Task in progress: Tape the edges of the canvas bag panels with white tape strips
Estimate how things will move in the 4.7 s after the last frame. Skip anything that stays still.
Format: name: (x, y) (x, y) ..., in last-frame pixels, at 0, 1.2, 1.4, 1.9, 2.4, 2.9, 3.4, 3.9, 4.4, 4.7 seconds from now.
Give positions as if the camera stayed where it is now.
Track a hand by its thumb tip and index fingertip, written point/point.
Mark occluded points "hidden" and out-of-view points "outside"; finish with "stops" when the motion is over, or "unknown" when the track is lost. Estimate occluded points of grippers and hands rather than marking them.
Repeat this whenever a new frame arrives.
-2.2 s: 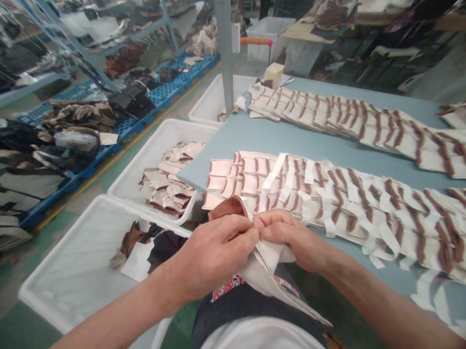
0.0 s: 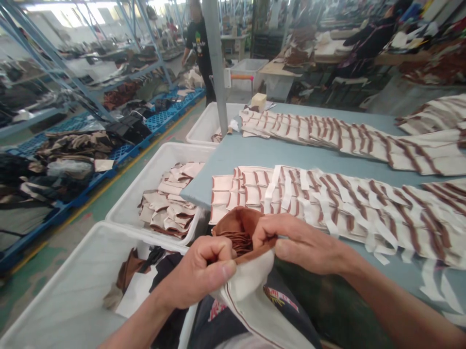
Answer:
cream canvas bag panel with brown lining: (248, 271) (249, 250) (248, 244) (257, 226) (287, 229) (279, 217) (285, 240) (276, 235) (262, 227) (284, 251)
left hand: (238, 267)/(211, 276) (245, 241)/(244, 251) (245, 231)/(245, 243) (259, 228)/(253, 242) (294, 221)/(285, 233) (287, 223)/(278, 230) (281, 226)/(277, 232) (280, 233)/(270, 239) (269, 235)/(267, 243) (276, 233)/(269, 242)
right hand: (264, 253)/(260, 258) (248, 220)/(246, 224) (251, 230)/(251, 230) (263, 238)/(267, 241) (297, 232)/(302, 236) (294, 223)/(297, 230) (283, 227)/(291, 235) (291, 228)/(290, 241) (279, 231)/(281, 239) (274, 232)/(279, 238)

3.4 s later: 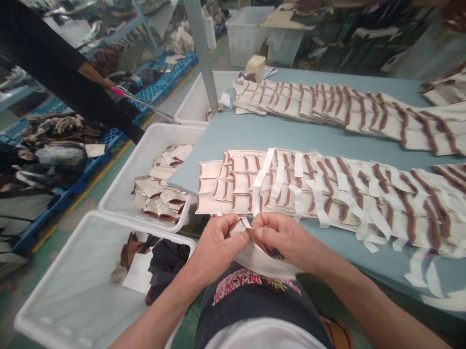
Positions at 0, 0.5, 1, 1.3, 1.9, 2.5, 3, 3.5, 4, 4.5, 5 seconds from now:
cream canvas bag panel with brown lining: (253, 252) (243, 246) (229, 236) (251, 265) (240, 247) (231, 222) (241, 248) (236, 245) (225, 232) (224, 240) (216, 228)
left hand: (250, 236)/(246, 241) (248, 244)/(233, 254) (236, 245)/(232, 256) (244, 244)/(236, 252) (236, 233)/(233, 242) (236, 232)/(238, 243) (233, 229)/(233, 239) (230, 235)/(227, 247) (227, 223)/(224, 238) (222, 221)/(221, 234) (221, 220)/(221, 238)
right hand: (253, 236)/(262, 245) (261, 238)/(261, 252) (249, 240)/(251, 250) (243, 241)/(249, 248) (243, 231)/(248, 238) (248, 224)/(248, 230) (239, 225)/(245, 231) (237, 232)/(242, 237) (236, 229)/(239, 233) (230, 237)/(238, 244) (225, 232)/(235, 239)

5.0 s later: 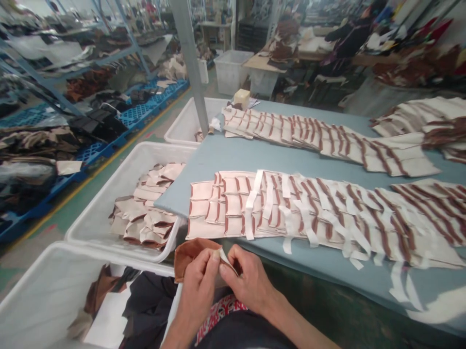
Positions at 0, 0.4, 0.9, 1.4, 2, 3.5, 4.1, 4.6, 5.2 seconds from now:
cream canvas bag panel with brown lining: (215, 260) (234, 262) (239, 261) (220, 262) (218, 276) (216, 289) (219, 280) (216, 268) (204, 269)
white tape strip: (250, 201) (250, 201) (252, 196) (240, 204) (241, 273) (234, 275) (237, 265) (238, 267) (232, 291)
left hand: (221, 251)/(220, 271) (229, 253)/(228, 271) (231, 258)/(236, 276) (209, 254)/(215, 270) (210, 249)/(210, 274) (211, 258)/(202, 293) (212, 250)/(202, 283) (221, 273)/(226, 283) (209, 276)/(216, 290)
right hand: (224, 264)/(234, 271) (245, 237)/(247, 245) (250, 201)/(254, 199) (238, 209)/(238, 211) (232, 258)/(244, 273) (224, 266)/(235, 279) (224, 258)/(235, 267) (227, 261)/(238, 271) (213, 263)/(229, 272)

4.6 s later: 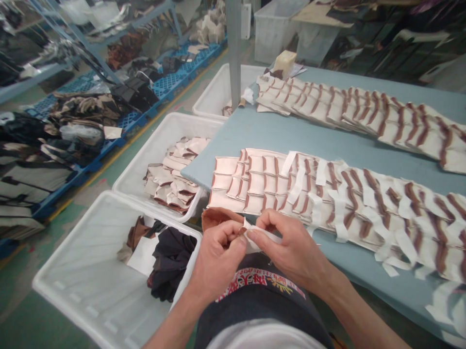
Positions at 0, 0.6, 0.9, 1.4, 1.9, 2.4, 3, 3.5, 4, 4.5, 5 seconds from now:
cream canvas bag panel with brown lining: (240, 233) (229, 231) (228, 230) (238, 250) (234, 253) (233, 257) (235, 267) (232, 279) (255, 301) (242, 305) (233, 281)
white tape strip: (264, 236) (256, 256) (256, 259) (268, 272) (256, 286) (244, 305) (252, 317) (245, 338) outside outside (255, 286)
left hand: (246, 238)/(248, 247) (233, 238)/(238, 251) (236, 239)/(237, 252) (241, 236)/(251, 246) (231, 247)/(235, 254) (224, 261)/(240, 268) (230, 266)/(241, 263) (234, 281)/(225, 294) (265, 318)/(221, 318) (256, 291)/(221, 303) (238, 251)/(223, 278)
right hand: (252, 229)/(262, 240) (239, 227)/(253, 239) (243, 219)/(257, 237) (257, 224)/(241, 198) (241, 245)/(257, 251) (241, 263)/(257, 267) (255, 268)/(253, 275) (256, 276)/(251, 289) (256, 298)/(280, 323) (263, 270)/(264, 283) (264, 281)/(276, 303)

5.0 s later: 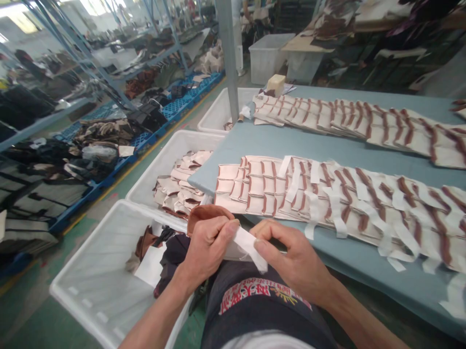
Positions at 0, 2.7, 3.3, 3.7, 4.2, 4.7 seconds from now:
cream canvas bag panel with brown lining: (226, 186) hidden (244, 212) (255, 222) (250, 231) (256, 240)
right hand: (255, 238)/(265, 255) (248, 214)/(250, 208) (258, 215)/(250, 215) (267, 229)/(261, 235) (250, 229)/(260, 233) (260, 232)/(266, 242)

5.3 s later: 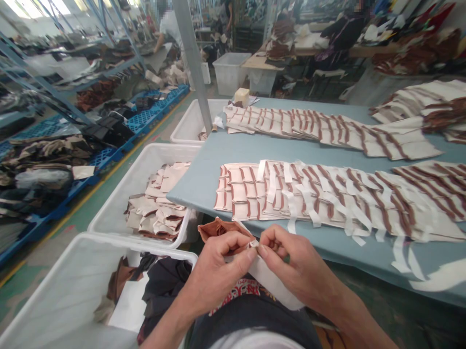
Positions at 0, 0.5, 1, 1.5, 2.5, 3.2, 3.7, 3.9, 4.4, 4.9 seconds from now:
cream canvas bag panel with brown lining: (256, 264) (235, 260) (235, 270) (227, 266) (226, 228) (255, 236) (278, 228) (283, 228) (275, 214) (261, 210)
left hand: (257, 249)/(256, 262) (239, 253)/(240, 268) (228, 246)/(224, 265) (220, 238)/(220, 256) (228, 219)/(232, 233) (255, 224)/(257, 237) (267, 214)/(267, 233) (272, 215)/(271, 234) (268, 200)/(265, 218) (265, 193)/(260, 211)
right hand: (261, 245)/(265, 255) (250, 258)/(250, 266) (242, 248)/(232, 240) (233, 236)/(231, 241) (236, 228)/(238, 226) (264, 236)/(267, 244) (297, 198)/(298, 198) (289, 196)/(294, 195) (286, 195)/(291, 199) (291, 185)/(287, 198)

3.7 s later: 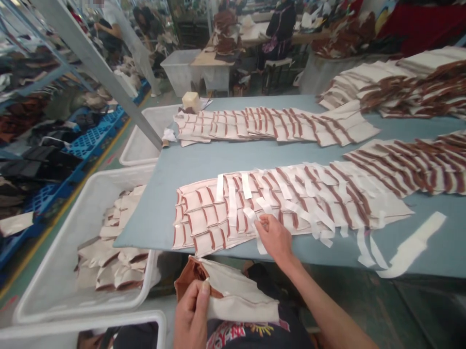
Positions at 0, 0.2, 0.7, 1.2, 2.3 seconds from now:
cream canvas bag panel with brown lining: (227, 293) (234, 289) (218, 279) (194, 287) outside
white tape strip: (256, 228) (254, 223) (254, 222) (241, 252) (211, 324)
left hand: (209, 281)/(215, 301) (216, 279)/(221, 300) (205, 263)/(210, 283) (196, 260)/(198, 282) (170, 320)/(184, 340)
right hand: (257, 222)/(259, 220) (250, 219)/(255, 215) (247, 218)/(253, 221) (233, 231)/(236, 243) (199, 310)/(198, 308)

